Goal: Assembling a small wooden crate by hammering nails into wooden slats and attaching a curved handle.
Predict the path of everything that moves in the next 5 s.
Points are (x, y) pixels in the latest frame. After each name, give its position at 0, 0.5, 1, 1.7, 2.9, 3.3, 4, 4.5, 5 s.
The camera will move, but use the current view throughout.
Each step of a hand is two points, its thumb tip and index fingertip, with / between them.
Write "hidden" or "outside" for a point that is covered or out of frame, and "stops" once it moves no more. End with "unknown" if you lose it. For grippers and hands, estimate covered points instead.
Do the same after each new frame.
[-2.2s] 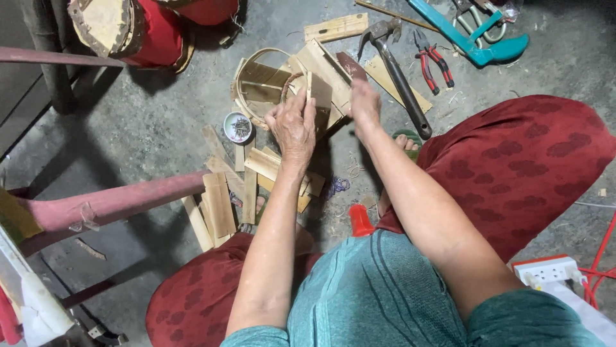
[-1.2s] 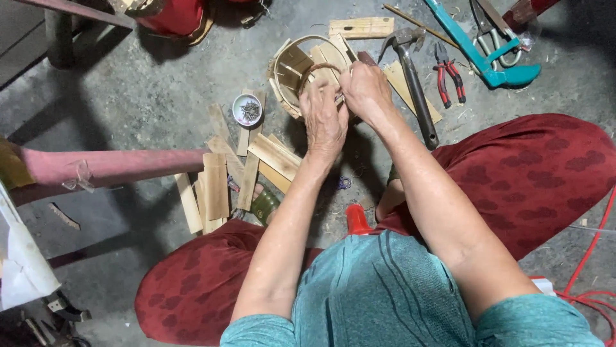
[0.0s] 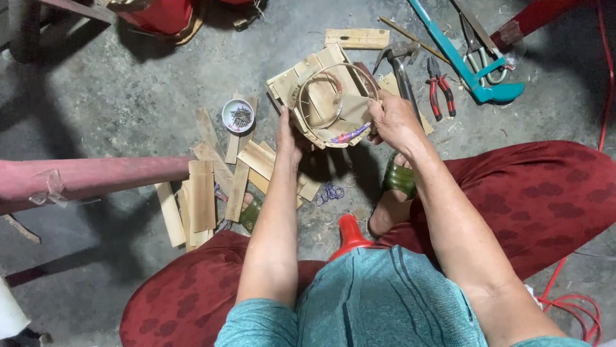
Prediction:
slatted wooden barrel frame with hoops: (325, 104) (315, 101) (263, 34) (314, 86) (306, 98) (306, 92) (309, 86) (311, 86) (319, 80)
pale flat wooden slat: (354, 108) (342, 99) (331, 12) hidden hidden hidden hidden hidden hidden
left hand: (282, 107)/(288, 109) (250, 96)/(252, 94) (172, 82)/(157, 46) (253, 97)/(254, 90) (263, 103)/(263, 93) (246, 127)/(249, 119) (270, 80)/(273, 78) (252, 97)/(255, 92) (284, 106)/(275, 94)
right hand: (369, 103)/(368, 111) (370, 93)/(364, 94) outside/(362, 8) (366, 82)/(362, 79) (356, 82)/(363, 79) (355, 75)/(364, 82) (362, 80)/(365, 74) (365, 82)/(364, 78) (370, 88)/(365, 78)

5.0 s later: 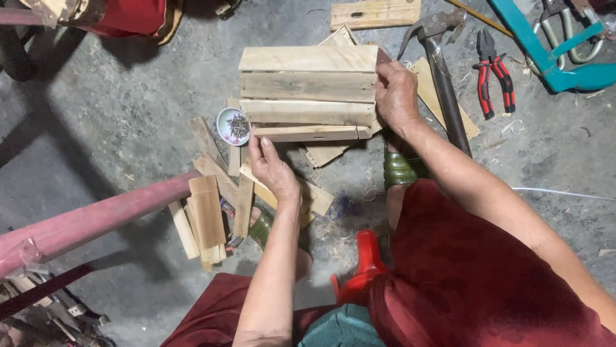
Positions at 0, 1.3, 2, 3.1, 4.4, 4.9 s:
slatted wooden barrel frame with hoops: (308, 93) (294, 86) (292, 89) (288, 84) stops
left hand: (265, 142)/(254, 126) (263, 139)/(267, 140) (390, 136)/(358, 104) (376, 141)/(356, 99) (385, 133)/(372, 121) (383, 126)/(359, 102)
right hand: (382, 86)/(373, 73) (361, 83)/(366, 80) (370, 86)/(368, 84) (375, 105)/(380, 108) (361, 86)/(360, 83) (364, 85)/(351, 79)

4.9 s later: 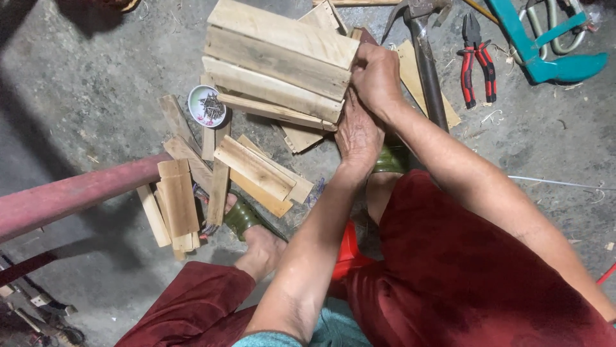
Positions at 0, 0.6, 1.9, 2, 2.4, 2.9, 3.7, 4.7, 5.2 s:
slatted wooden barrel frame with hoops: (279, 66) (277, 73) (274, 72) (274, 72) (273, 72) (268, 75) (263, 76) (266, 82) (266, 124)
left hand: (376, 115)/(353, 88) (366, 113)/(351, 90) (363, 106)/(353, 89) (363, 105)/(353, 88) (363, 106)/(351, 86) (361, 107)/(346, 84) (357, 108)/(344, 84) (373, 122)/(350, 83) (378, 130)/(352, 94)
right hand: (359, 69)/(346, 62) (354, 80)/(354, 78) (344, 77)/(355, 60) (344, 78)/(356, 61) (341, 74)/(353, 61) (340, 72)/(350, 59) (339, 75)/(348, 60) (351, 80)/(357, 81) (351, 91)/(353, 91)

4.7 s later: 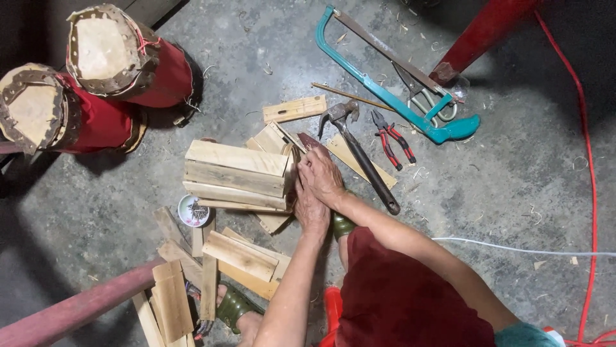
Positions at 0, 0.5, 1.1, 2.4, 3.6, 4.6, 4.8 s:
slatted wooden barrel frame with hoops: (240, 176) (242, 205) (244, 210) (244, 209) (219, 232) stops
left hand: (326, 194)/(302, 169) (328, 196)/(302, 174) (332, 201)/(301, 176) (326, 204)/(302, 184) (266, 268)/(269, 261) (254, 260)/(256, 256) (255, 259)/(257, 260)
right hand: (300, 165)/(304, 166) (301, 172)/(302, 171) (300, 176)/(303, 176) (311, 171)/(310, 169) (304, 186)/(294, 185) (300, 181)/(294, 178) (301, 182)/(292, 178)

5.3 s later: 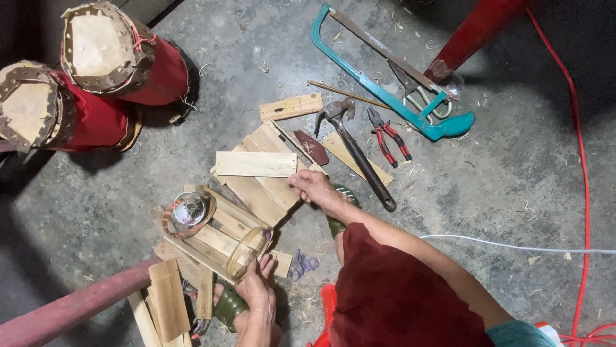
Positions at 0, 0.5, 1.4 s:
slatted wooden barrel frame with hoops: (216, 232) (217, 231) (217, 215)
left hand: (251, 259)/(253, 259) (252, 259)/(233, 261) (247, 254)/(214, 246)
right hand: (294, 182)/(288, 184) (270, 228)/(268, 204) (266, 211)/(260, 199)

